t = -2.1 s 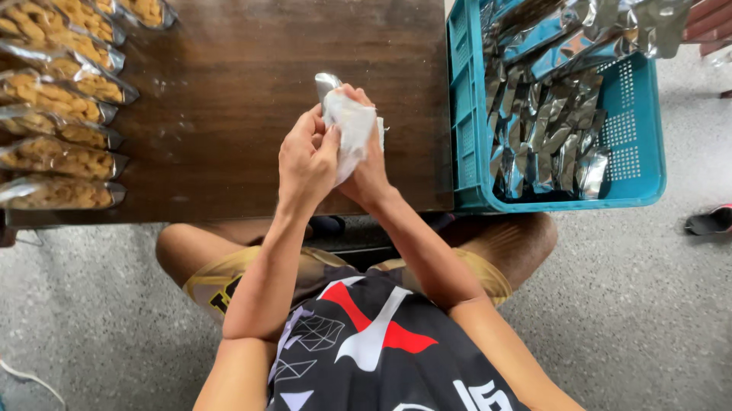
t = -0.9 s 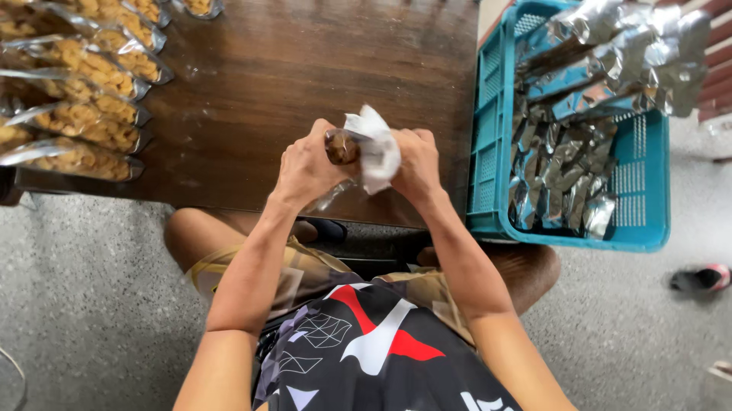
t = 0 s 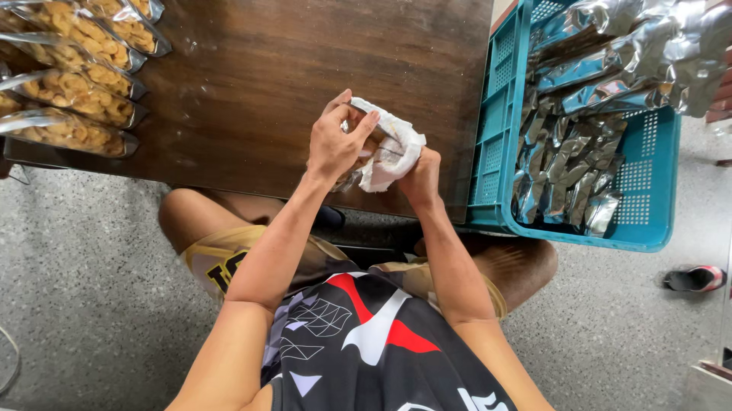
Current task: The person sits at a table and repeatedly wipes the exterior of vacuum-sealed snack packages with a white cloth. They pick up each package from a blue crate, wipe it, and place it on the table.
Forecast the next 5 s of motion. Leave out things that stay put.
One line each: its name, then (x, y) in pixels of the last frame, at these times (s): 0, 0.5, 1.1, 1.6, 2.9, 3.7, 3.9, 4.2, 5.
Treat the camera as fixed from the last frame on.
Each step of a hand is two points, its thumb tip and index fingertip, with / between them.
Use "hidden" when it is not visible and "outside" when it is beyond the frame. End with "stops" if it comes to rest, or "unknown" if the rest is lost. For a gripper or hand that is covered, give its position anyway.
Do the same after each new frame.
white cloth: (391, 151) (388, 158) (384, 141) (339, 104) (463, 138) (466, 136) (474, 152) (445, 174) (550, 147)
clear and silver snack pouch: (357, 146) (350, 151) (335, 149) (290, 95) outside stops
left hand: (370, 120)/(361, 128) (374, 125)/(366, 137) (372, 141)/(374, 135) (315, 117)/(268, 79) (469, 82)/(467, 85) (506, 95)/(503, 93) (467, 122)/(467, 109) (408, 102)/(418, 93) (503, 157)/(513, 159)
right hand: (389, 154)/(391, 141) (381, 164)/(386, 144) (384, 160)/(388, 154) (332, 101)/(329, 73) (501, 140)/(483, 128) (497, 160)/(467, 136) (523, 154)/(487, 130) (496, 159)/(458, 159) (591, 165)/(549, 131)

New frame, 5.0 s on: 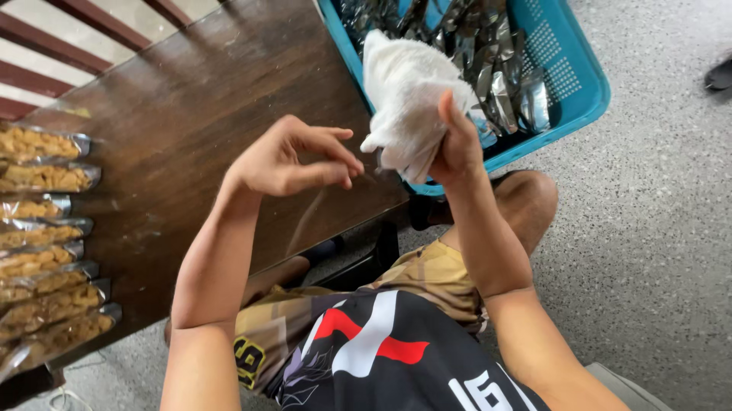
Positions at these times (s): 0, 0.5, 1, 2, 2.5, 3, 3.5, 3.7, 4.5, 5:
white cloth: (412, 100) (496, 66) (470, 66) (261, 174) (287, 150) (294, 159) (299, 156) (293, 183) (330, 185) (318, 193)
clear and silver snack pouch: hidden hidden outside (263, 209) (259, 193) (271, 195) (263, 193) (256, 187) (264, 196) (254, 204)
right hand: (457, 94)/(406, 81) (521, 84)/(502, 49) (467, 121)/(453, 89) (255, 213)/(238, 177) (273, 195)/(268, 171) (284, 198)/(275, 167) (279, 199)/(266, 166) (284, 219)/(271, 185) (311, 211)/(307, 184) (336, 231)/(308, 213)

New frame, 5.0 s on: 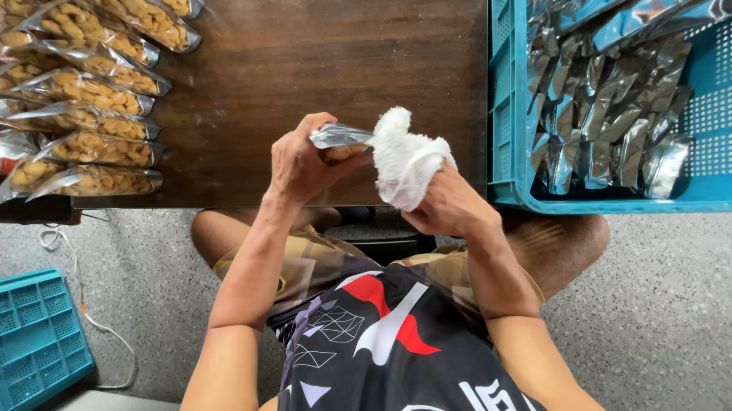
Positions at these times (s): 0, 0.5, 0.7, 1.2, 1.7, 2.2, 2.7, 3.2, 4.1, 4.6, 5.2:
white cloth: (406, 160) (396, 171) (400, 169) (411, 151) (378, 184) (366, 187) (406, 161) (403, 150) (418, 141) (419, 136) (414, 126)
clear and silver snack pouch: (341, 143) (341, 166) (346, 165) (366, 155) (301, 118) (310, 137) (309, 126) (361, 148) (369, 140) (359, 143) (348, 142)
left hand: (362, 158)/(333, 122) (366, 168)/(357, 140) (366, 165)/(359, 142) (380, 173)/(354, 135) (278, 99)/(288, 95) (266, 122)/(303, 113) (319, 116)/(292, 102) (378, 165)/(348, 131) (368, 112)/(369, 114) (394, 118)/(380, 120) (373, 126)/(370, 116)
right hand: (405, 205)/(388, 176) (396, 198)/(396, 186) (395, 196)/(396, 182) (396, 162)/(395, 154) (374, 177)/(370, 175) (361, 171)/(364, 152) (394, 146)/(391, 142) (393, 143)/(391, 136) (402, 154)/(402, 143) (401, 160)/(399, 141) (409, 161)/(402, 139)

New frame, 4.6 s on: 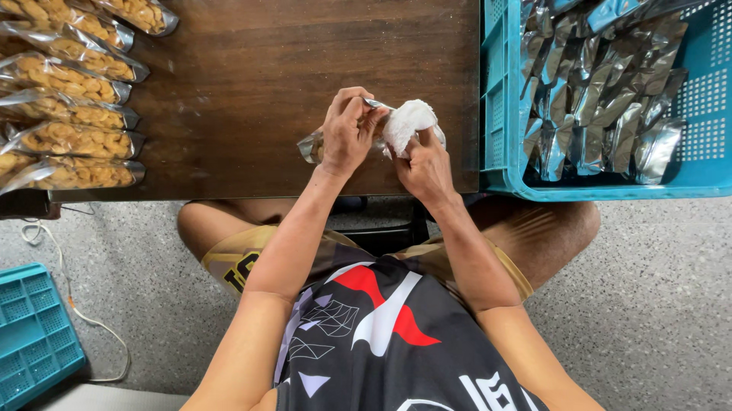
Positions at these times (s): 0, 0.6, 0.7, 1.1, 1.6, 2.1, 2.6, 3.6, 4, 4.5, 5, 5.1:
white cloth: (411, 126) (406, 115) (410, 120) (375, 135) (414, 119) (584, 73) (667, 92) (431, 95) (412, 92) (369, 104) (386, 117) (406, 116)
clear and silver snack pouch: (349, 135) (338, 134) (335, 136) (273, 105) (146, 31) (144, 16) stops
clear and silver snack pouch: hidden hidden hidden hidden hidden hidden hidden (395, 81) (367, 98) (342, 89) (349, 114) (351, 115)
left hand: (385, 108)/(370, 109) (364, 116)/(360, 106) (362, 119)/(359, 110) (248, 92)/(238, 79) (87, 31)/(101, 16) outside outside (380, 98)/(377, 109) (348, 115)/(342, 132) (339, 120)/(337, 133) (341, 130)/(338, 146) (330, 129)/(330, 145)
right hand: (393, 151)/(390, 132) (401, 152)/(393, 129) (399, 152)/(390, 127) (376, 141)/(367, 122) (435, 119)/(416, 82) (624, 98)/(612, 49) (661, 132)/(678, 82) (393, 129)/(404, 87) (375, 148)/(377, 106) (352, 143)/(355, 103) (359, 149)/(361, 116) (371, 145)/(376, 118)

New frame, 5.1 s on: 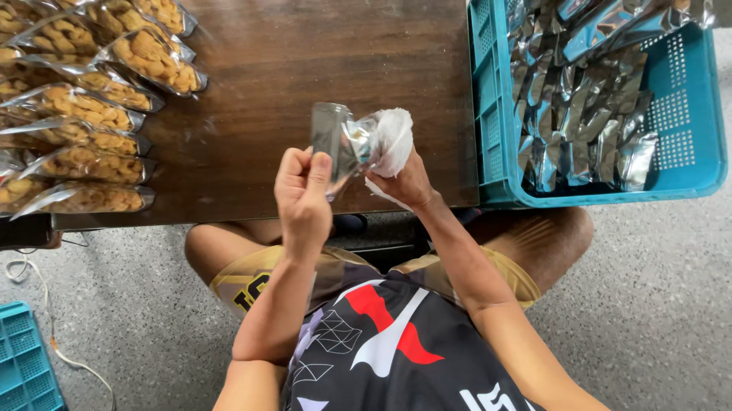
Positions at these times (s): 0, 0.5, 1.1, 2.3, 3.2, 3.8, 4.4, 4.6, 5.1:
white cloth: (391, 144) (375, 189) (365, 156) (442, 153) (407, 155) (411, 153) (404, 153) (412, 156) (410, 156)
clear and silver snack pouch: (341, 143) (323, 161) (340, 179) (356, 207) (371, 159) (373, 160) (352, 160) (352, 165) (361, 167)
left hand: (323, 156)/(323, 170) (331, 176)/(319, 122) (362, 184)/(343, 156) (376, 209)/(357, 183) (381, 166)/(369, 133) (376, 126)/(374, 130) (394, 130)/(382, 134) (393, 139)/(380, 139) (388, 144)/(376, 145)
right hand: (361, 170)/(364, 145) (359, 201)/(356, 181) (375, 178)/(374, 154) (461, 140)/(452, 126) (403, 155)/(407, 150) (405, 158)/(410, 147) (394, 171)/(398, 153) (400, 169)/(403, 154) (405, 156)/(408, 146)

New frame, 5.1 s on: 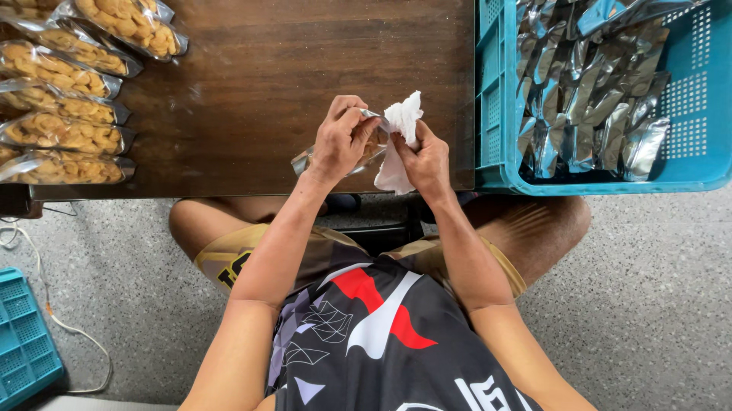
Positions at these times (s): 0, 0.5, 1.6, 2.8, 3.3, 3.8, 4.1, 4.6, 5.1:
white cloth: (400, 135) (389, 126) (430, 99) (616, 114) (646, 115) (643, 105) (543, 76) (426, 90) (420, 113)
clear and silver snack pouch: (345, 146) (338, 147) (128, 61) (144, 29) stops
clear and silver snack pouch: hidden hidden hidden hidden hidden hidden outside (386, 59) (370, 110)
left hand: (377, 120)/(364, 121) (371, 122)/(368, 118) (59, 53)/(73, 52) outside unknown
right hand: (394, 134)/(398, 123) (394, 154)/(385, 126) (459, 94)/(437, 77) (664, 84)/(645, 78) (690, 84)/(679, 73) (687, 53)/(687, 35) (475, 77)/(487, 50) (367, 93)/(377, 57) (360, 119)/(379, 74)

